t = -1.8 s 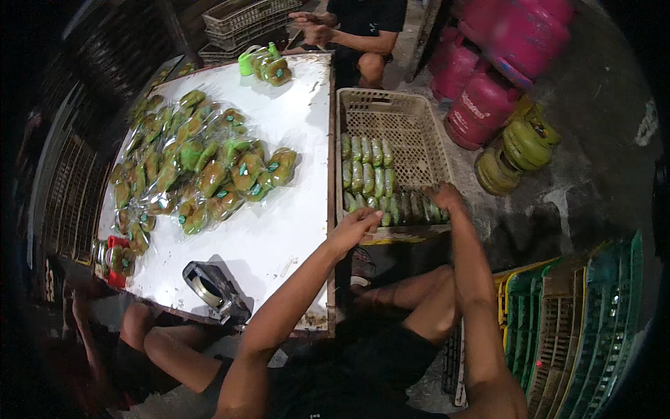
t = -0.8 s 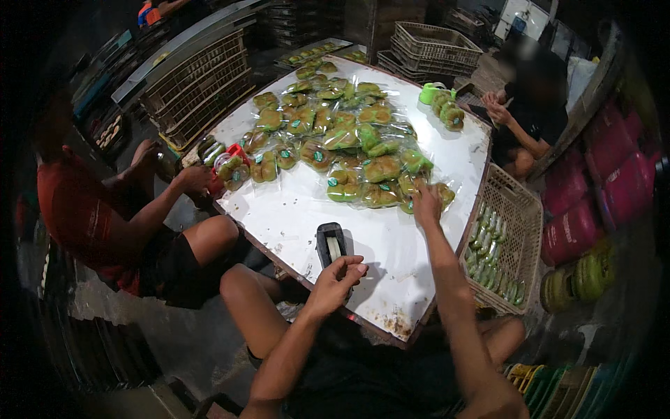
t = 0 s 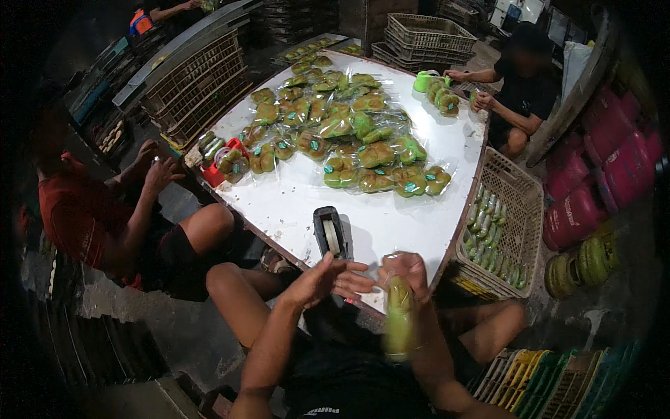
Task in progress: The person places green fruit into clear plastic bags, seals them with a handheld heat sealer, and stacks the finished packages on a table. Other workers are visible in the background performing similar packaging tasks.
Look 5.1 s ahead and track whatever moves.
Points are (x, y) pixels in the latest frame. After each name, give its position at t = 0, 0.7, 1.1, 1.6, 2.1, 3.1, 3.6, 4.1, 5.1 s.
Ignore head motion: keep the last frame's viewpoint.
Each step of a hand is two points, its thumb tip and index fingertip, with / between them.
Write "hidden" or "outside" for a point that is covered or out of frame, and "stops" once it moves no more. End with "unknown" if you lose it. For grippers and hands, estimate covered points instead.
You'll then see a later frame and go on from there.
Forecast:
clear bag of green fruit: (398, 317) (350, 278) (356, 281) (359, 288) (357, 289) (316, 231) (323, 238) (351, 267) (348, 226)
left hand: (340, 257)/(365, 272) (334, 237)/(352, 241) (344, 246)/(344, 231) (371, 271)/(368, 272) (359, 253)/(356, 259) (306, 219)/(320, 219) (327, 239)/(329, 223) (357, 259)/(364, 253) (331, 222)/(332, 218)
right hand: (373, 264)/(380, 276) (379, 248)/(374, 253) (367, 256)/(359, 248) (378, 258)/(377, 250) (370, 259)/(370, 265) (344, 263)/(350, 263) (357, 275)/(359, 276) (361, 265)/(372, 247) (384, 198)/(389, 189)

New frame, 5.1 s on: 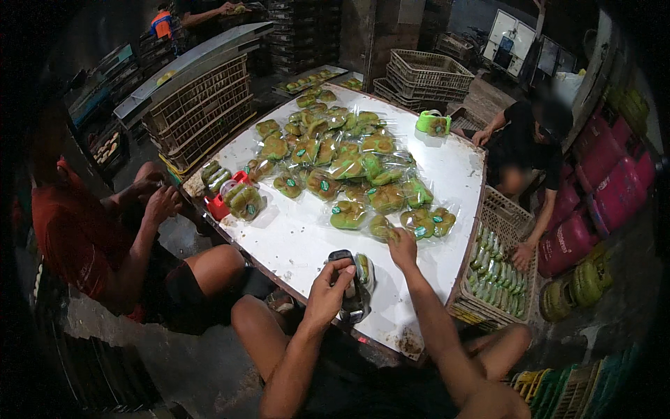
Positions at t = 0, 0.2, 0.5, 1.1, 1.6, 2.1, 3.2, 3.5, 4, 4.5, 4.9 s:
clear bag of green fruit: (382, 228) (392, 253) (370, 281) (406, 340) (392, 317) (379, 320) (384, 329) (373, 326) (355, 287) (349, 283) (373, 300)
left hand: (353, 269)/(351, 263) (372, 279)/(355, 266) (377, 284)/(368, 271) (396, 335)/(399, 325) (387, 295)/(389, 297) (360, 277)/(378, 282) (386, 301)/(382, 301) (372, 294)/(367, 299) (354, 281)/(353, 271) (350, 281)/(346, 267) (380, 316)/(381, 289)
right hand: (392, 240)/(396, 230) (391, 271)/(399, 259) (395, 304)/(409, 269) (409, 300)/(407, 306) (420, 290)/(416, 280) (409, 286)/(412, 280) (391, 305)/(392, 302) (379, 304)/(378, 306) (374, 286)/(371, 282) (370, 315)/(380, 316) (377, 309)/(390, 307)

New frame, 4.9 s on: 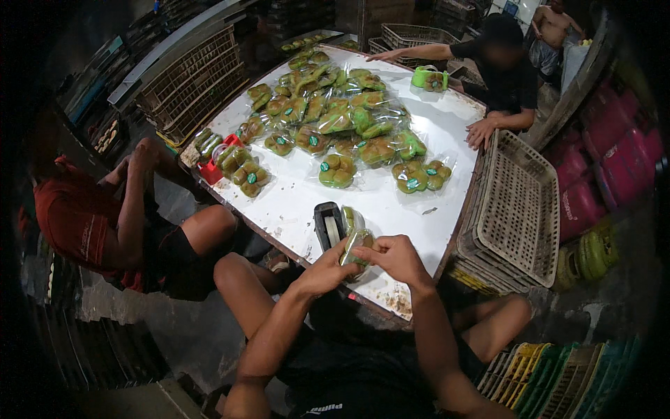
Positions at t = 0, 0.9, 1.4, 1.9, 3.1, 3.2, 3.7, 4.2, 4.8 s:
clear bag of green fruit: (356, 251) (363, 222) stops
clear bag of green fruit: (336, 171) (336, 171) (344, 195) (359, 275) (385, 320) (374, 291) (381, 307) (369, 273) (368, 283)
left hand: (362, 269)/(365, 240) (328, 221)/(336, 218) (340, 226)/(301, 193) (350, 234)/(353, 243) (310, 212)/(333, 216) (309, 211)/(335, 216) (377, 301)/(392, 282) (352, 235)/(368, 240) (374, 268)/(370, 255)
right hand: (360, 262)/(376, 261) (347, 190)/(356, 174) (380, 198)/(377, 193) (372, 256)/(367, 243) (392, 257)/(401, 269) (388, 261)/(400, 271) (390, 257)/(394, 262) (396, 240)/(395, 242) (390, 248)/(378, 233)

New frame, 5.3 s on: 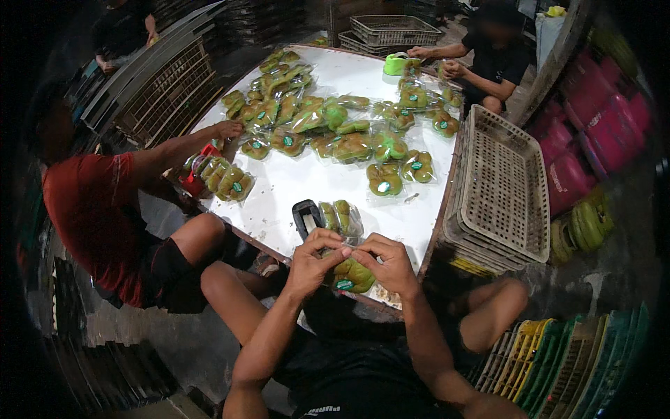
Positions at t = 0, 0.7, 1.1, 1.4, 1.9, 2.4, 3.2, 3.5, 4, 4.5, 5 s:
clear bag of green fruit: (353, 273) (328, 234) (294, 229) (318, 238) (347, 264) (356, 211) stops
clear bag of green fruit: (384, 179) (384, 179) (384, 179) (384, 179) (384, 179) (384, 179) (360, 279) (367, 263) (360, 301) (340, 259) (350, 269)
left hand: (349, 248)/(347, 251) (322, 234)/(321, 225) (293, 222)/(293, 212) (323, 243)/(321, 222) (340, 242)/(353, 244) (316, 221)/(324, 220) (360, 260)/(366, 255) (298, 218)/(333, 217) (362, 285)/(371, 270) (319, 226)/(336, 227) (356, 255)/(349, 237)
right hand: (357, 253)/(359, 251) (329, 246)/(339, 229) (325, 255)/(329, 257) (352, 258)/(359, 259) (352, 273)/(351, 234) (364, 202)/(382, 189) (366, 247)/(374, 237) (379, 251)/(377, 255) (385, 230)/(370, 230) (372, 230)/(393, 209) (369, 236)/(357, 226)

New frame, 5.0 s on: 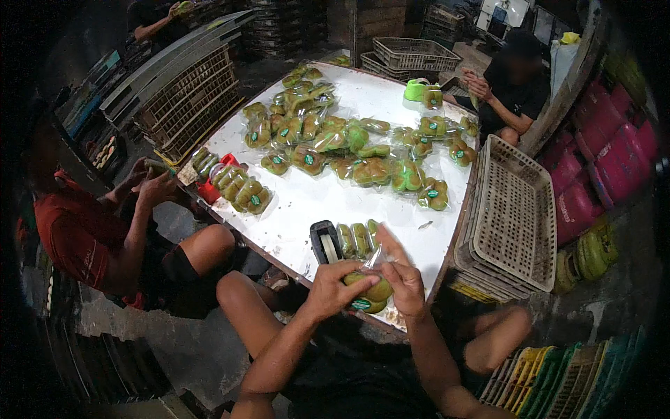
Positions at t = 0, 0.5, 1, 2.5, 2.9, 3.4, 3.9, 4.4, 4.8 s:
clear bag of green fruit: (366, 292) (367, 295) (342, 274) (372, 255) (386, 235) stops
clear bag of green fruit: (432, 194) (432, 194) (432, 194) (432, 194) (432, 194) (410, 204) (343, 247) (379, 307) (367, 300)
left hand: (374, 279)/(369, 261) (365, 261)/(362, 262) (341, 256)/(331, 243) (330, 245)/(337, 245) (334, 246)/(340, 243) (352, 246)/(345, 242) (359, 253)/(357, 241) (380, 297)/(380, 287) (373, 282)/(377, 282)
right hand: (389, 262)/(377, 251) (375, 275)/(376, 270) (352, 274)/(354, 259) (375, 255)/(390, 234) (399, 219)/(415, 203) (412, 239)/(419, 221) (375, 266)/(381, 263) (384, 274)/(390, 276) (407, 254)/(390, 249)

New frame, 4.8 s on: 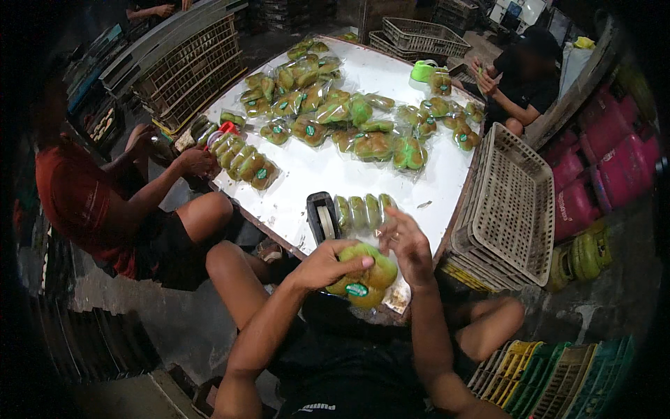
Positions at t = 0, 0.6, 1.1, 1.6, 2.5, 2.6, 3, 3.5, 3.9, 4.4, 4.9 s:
clear bag of green fruit: (342, 211) (342, 211) (342, 211) (342, 211) (342, 211) (342, 211) (342, 211) (340, 212) (356, 203) (384, 200) (482, 213)
clear bag of green fruit: (357, 211) (357, 211) (357, 211) (357, 211) (357, 211) (357, 211) (357, 211) (357, 211) (357, 211) (414, 210) (505, 226)
clear bag of green fruit: (372, 209) (372, 209) (372, 209) (372, 209) (372, 209) (372, 209) (372, 209) (372, 209) (372, 209) (426, 213) (508, 231)
clear bag of green fruit: (387, 207) (387, 207) (387, 207) (387, 207) (387, 207) (387, 207) (387, 207) (387, 207) (387, 207) (434, 210) (515, 233)
clear bag of green fruit: (362, 274) (355, 257) (355, 279) (360, 270) (308, 220) (317, 220) (350, 241) (401, 202) (409, 200) (441, 207) (518, 230)
left hand: (368, 256)/(372, 257) (350, 231)/(358, 220) (370, 254)/(365, 255) (358, 237)/(353, 244) (313, 217)/(314, 207) (322, 218)/(324, 209) (358, 256)/(360, 231) (338, 203)/(340, 207) (373, 200)/(348, 195) (399, 207)/(392, 202) (504, 219)/(491, 207)
right hand: (406, 229)/(388, 223) (365, 244)/(363, 228) (376, 241)/(377, 225) (373, 240)/(375, 248) (333, 258)/(337, 260) (346, 266)/(354, 269) (357, 246)/(366, 252) (404, 204)/(416, 195) (379, 211)/(414, 184) (415, 213)/(447, 190) (506, 220)/(517, 220)

